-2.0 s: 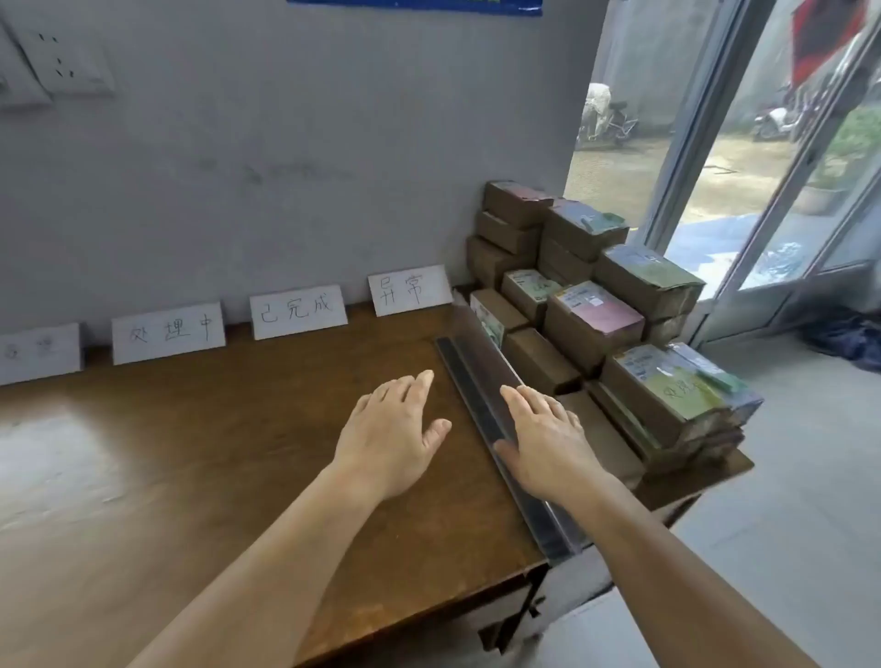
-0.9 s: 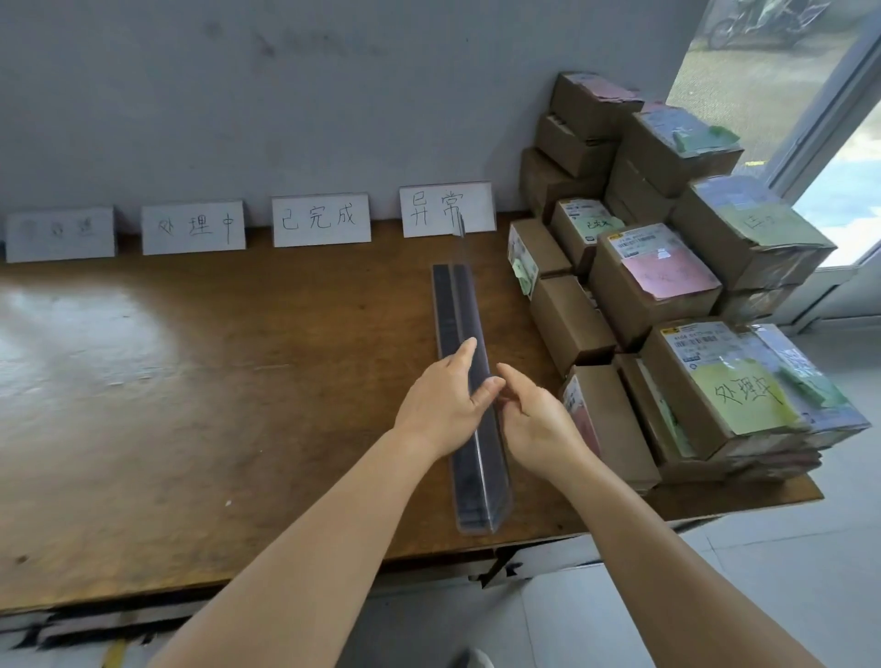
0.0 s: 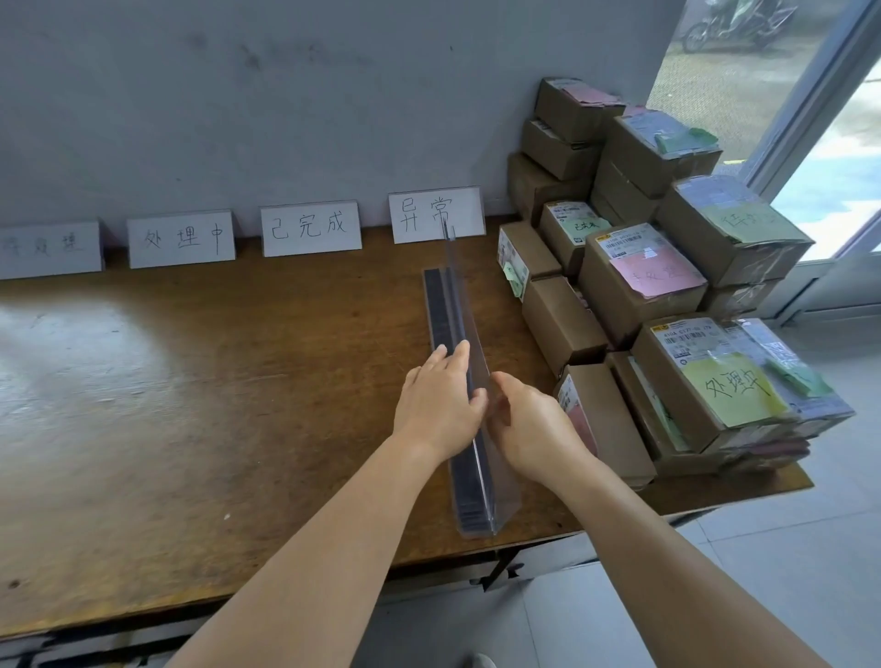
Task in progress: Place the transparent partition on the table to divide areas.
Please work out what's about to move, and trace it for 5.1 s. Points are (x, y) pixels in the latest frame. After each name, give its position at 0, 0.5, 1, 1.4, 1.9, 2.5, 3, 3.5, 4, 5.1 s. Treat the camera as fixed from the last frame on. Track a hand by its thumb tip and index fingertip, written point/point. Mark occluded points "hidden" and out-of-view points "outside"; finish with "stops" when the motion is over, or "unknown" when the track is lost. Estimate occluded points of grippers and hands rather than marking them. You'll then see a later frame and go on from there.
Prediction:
transparent partition with dark base strip: (465, 388) (465, 388) (430, 369) (428, 359) (429, 357) (430, 361) (425, 364) (424, 362) (381, 371) (246, 386)
transparent partition with dark base strip: hidden hidden (500, 371) (523, 345) (525, 334) (525, 332) (530, 327) stops
transparent partition with dark base strip: hidden hidden hidden hidden hidden hidden hidden hidden (418, 363) (387, 344)
left hand: (480, 378)/(462, 329) (469, 380)/(456, 319) (445, 365)/(436, 305) (440, 352)/(431, 299) (448, 345)/(432, 297) (446, 341)/(432, 306) (445, 348)/(431, 314) (428, 346)/(415, 310) (367, 360)/(367, 349) (253, 368)/(255, 341)
right hand: (485, 409)/(493, 360) (490, 413)/(490, 346) (537, 374)/(522, 325) (554, 345)/(544, 311) (558, 344)/(554, 298) (526, 336)/(545, 288) (455, 364)/(459, 328) (440, 373)/(446, 333) (417, 381)/(412, 353) (392, 339)/(388, 316)

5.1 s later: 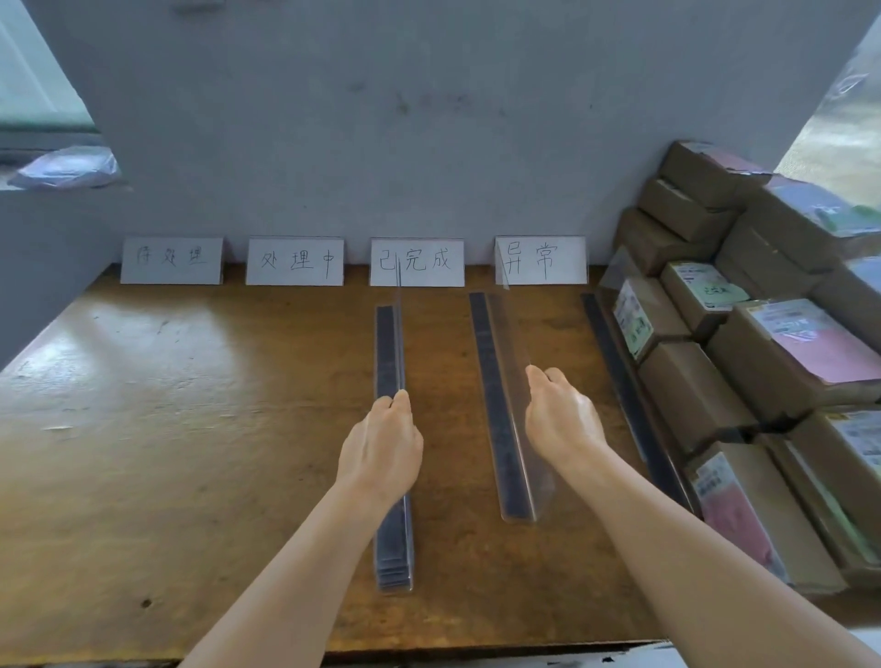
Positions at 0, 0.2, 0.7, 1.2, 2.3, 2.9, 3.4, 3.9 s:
transparent partition with dark base strip: (394, 427) (395, 425) (398, 425) (398, 428) (391, 434) (314, 445) (199, 455) (205, 436)
transparent partition with dark base strip: (509, 393) (508, 387) (514, 378) (514, 378) (535, 372) stops
transparent partition with dark base strip: hidden hidden hidden hidden hidden (389, 435) (341, 429) (347, 397)
left hand: (404, 410)/(400, 380) (409, 407)/(400, 368) (410, 410)/(397, 368) (414, 411)/(398, 368) (395, 416)/(386, 380) (311, 425)/(323, 385) (182, 441)/(211, 409) (200, 424)/(218, 386)
right hand: (541, 395)/(533, 369) (541, 385)/(533, 359) (557, 375)/(547, 365) (528, 394)/(549, 349) (409, 434)/(416, 390) (380, 445)/(377, 413) (333, 440)/(335, 389) (335, 395)/(337, 354)

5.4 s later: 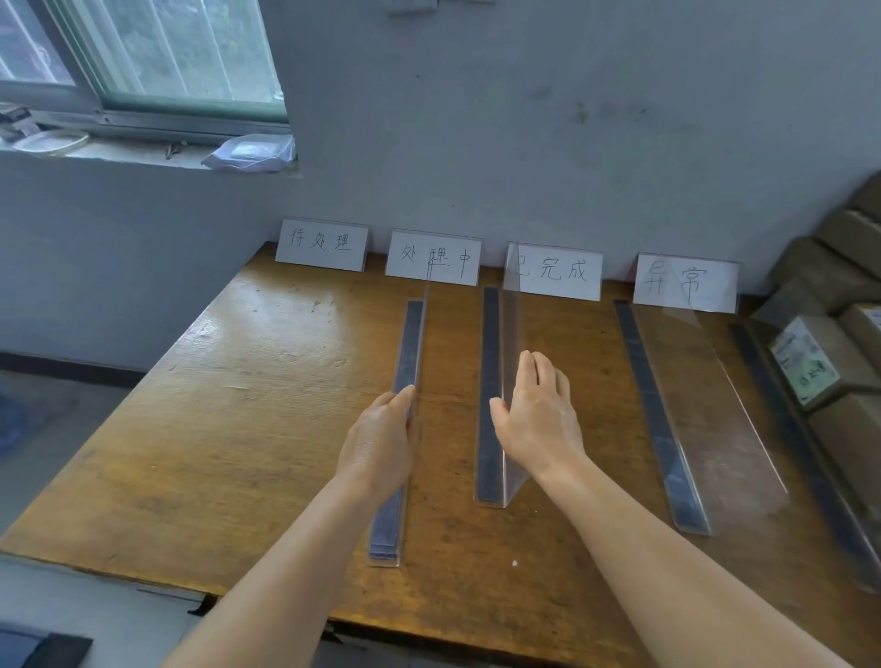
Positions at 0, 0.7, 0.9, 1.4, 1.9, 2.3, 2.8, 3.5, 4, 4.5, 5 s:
transparent partition with dark base strip: (403, 417) (392, 414) (344, 407) (202, 399) (201, 380) (201, 378) (200, 377) (207, 379) (157, 353) (60, 325) (120, 307)
transparent partition with dark base strip: hidden (408, 426) (396, 419) (302, 409) (318, 371) (328, 355) (332, 356) (322, 356) (302, 342) stops
left hand: (413, 408)/(413, 379) (367, 403)/(372, 398) (317, 404)/(332, 405) (170, 392)/(206, 383) (195, 368)/(214, 356) (196, 366)/(215, 346) (199, 366)/(218, 343) (202, 370)/(218, 355) (105, 352)/(131, 334) outside/(2, 321) (67, 296)/(74, 257)
right hand: (495, 391)/(524, 345) (392, 422)/(407, 388) (402, 417)/(404, 375) (309, 404)/(309, 389) (329, 360)/(324, 350) (338, 346)/(334, 334) (344, 351)/(344, 332) (306, 352)/(333, 311) (207, 334)/(199, 301) (113, 289)/(119, 300) (125, 269)/(133, 278)

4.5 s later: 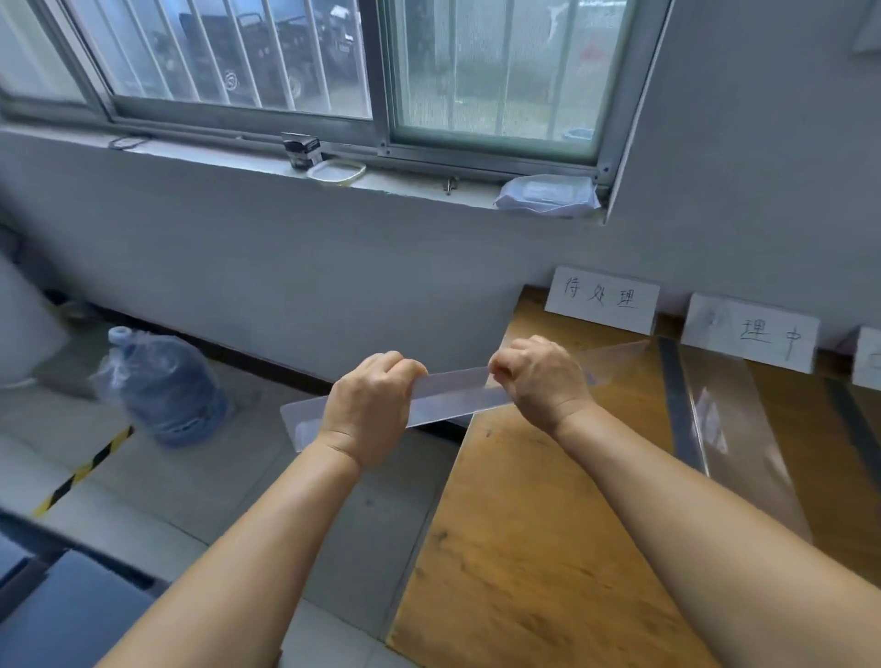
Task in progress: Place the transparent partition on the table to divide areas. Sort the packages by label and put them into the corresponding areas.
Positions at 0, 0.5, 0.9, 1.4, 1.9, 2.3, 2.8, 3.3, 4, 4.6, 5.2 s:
transparent partition with dark base strip: (447, 393) (495, 377) (543, 447) (532, 455) (529, 425) (531, 420) (530, 419) (530, 416) (530, 416) (530, 416) hidden
left hand: (395, 392)/(412, 386) (464, 363)/(463, 318) (517, 416)/(520, 383) (526, 409)/(534, 386) (531, 386)/(533, 357) (532, 376)/(535, 348) (530, 376)/(530, 348) (535, 381)/(529, 351) (672, 431)/(681, 373) outside unknown
right hand: (500, 358)/(493, 367) (511, 336)/(506, 344) (548, 392)/(545, 409) (508, 473)/(531, 423) (500, 420)/(524, 386) (507, 411)/(526, 378) (502, 412)/(526, 381) (515, 417)/(542, 394) (676, 454)/(726, 409) outside unknown

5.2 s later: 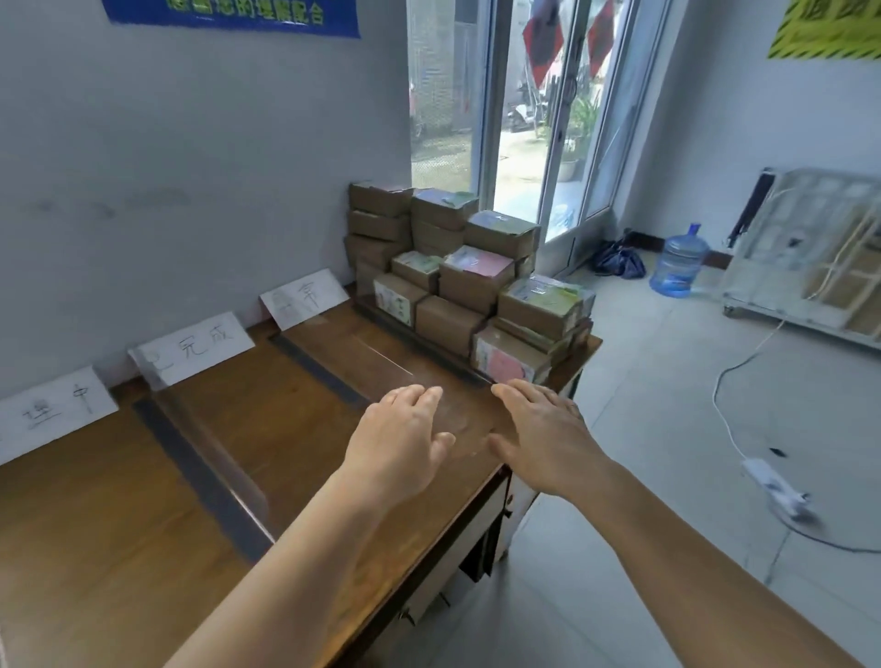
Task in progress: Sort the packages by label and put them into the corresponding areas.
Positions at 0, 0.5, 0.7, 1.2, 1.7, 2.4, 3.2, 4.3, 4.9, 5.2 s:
cardboard box with yellow note: (540, 307) (540, 307) (540, 307) (540, 307) (543, 302) (552, 303) (549, 305) (448, 323) (272, 381) (168, 383)
cardboard box with green note: (567, 293) (567, 293) (567, 293) (567, 293) (567, 293) (568, 293) (556, 297) (478, 299) (333, 337) (270, 357)
left hand: (456, 425)/(442, 373) (535, 334)/(522, 302) (551, 326)/(534, 297) (562, 301)/(530, 293) (558, 305)/(540, 309) (565, 306)/(536, 302) (558, 309)/(527, 304) (456, 348)/(415, 334) (274, 418)/(219, 406) (164, 414)/(109, 405)
right hand: (480, 431)/(488, 374) (551, 339)/(563, 304) (557, 332)/(574, 290) (562, 320)/(572, 282) (568, 317)/(569, 286) (592, 295)/(600, 277) (568, 309)/(581, 278) (500, 321)/(501, 287) (348, 366)/(344, 331) (273, 371)/(278, 341)

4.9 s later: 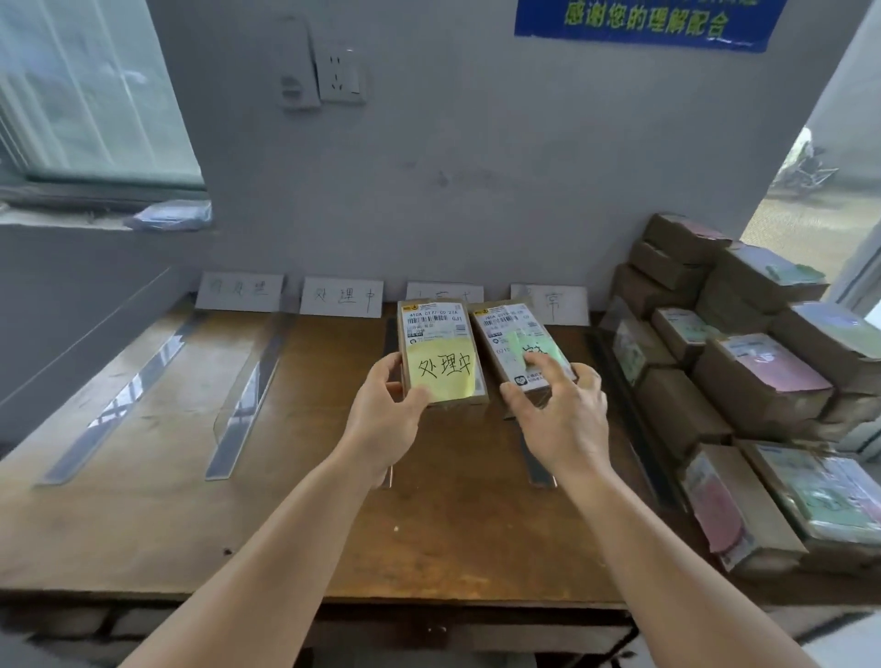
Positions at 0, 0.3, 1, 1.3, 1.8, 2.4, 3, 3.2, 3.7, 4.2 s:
cardboard box with yellow note: (442, 354) (390, 316) (364, 307) (359, 311) (363, 307) (329, 310) (320, 333) (317, 326) (315, 320) (315, 327)
cardboard box with green note: (520, 348) (471, 336) (437, 336) stops
left hand: (423, 383)/(398, 349) (373, 334)/(353, 309) (350, 315)/(334, 298) (346, 316)/(332, 301) (347, 311)/(333, 295) (307, 316)/(302, 302) (307, 353)/(306, 332) (314, 342)/(308, 321) (313, 347)/(312, 312) (359, 348)/(353, 302)
right hand: (508, 380)/(528, 348) (461, 348)/(483, 326) (420, 346)/(441, 332) (415, 347)/(431, 333) (424, 342)/(437, 320) (328, 327)/(338, 299) (320, 348)/(320, 335) (319, 336)/(318, 323) (326, 343)/(328, 315) (379, 353)/(388, 309)

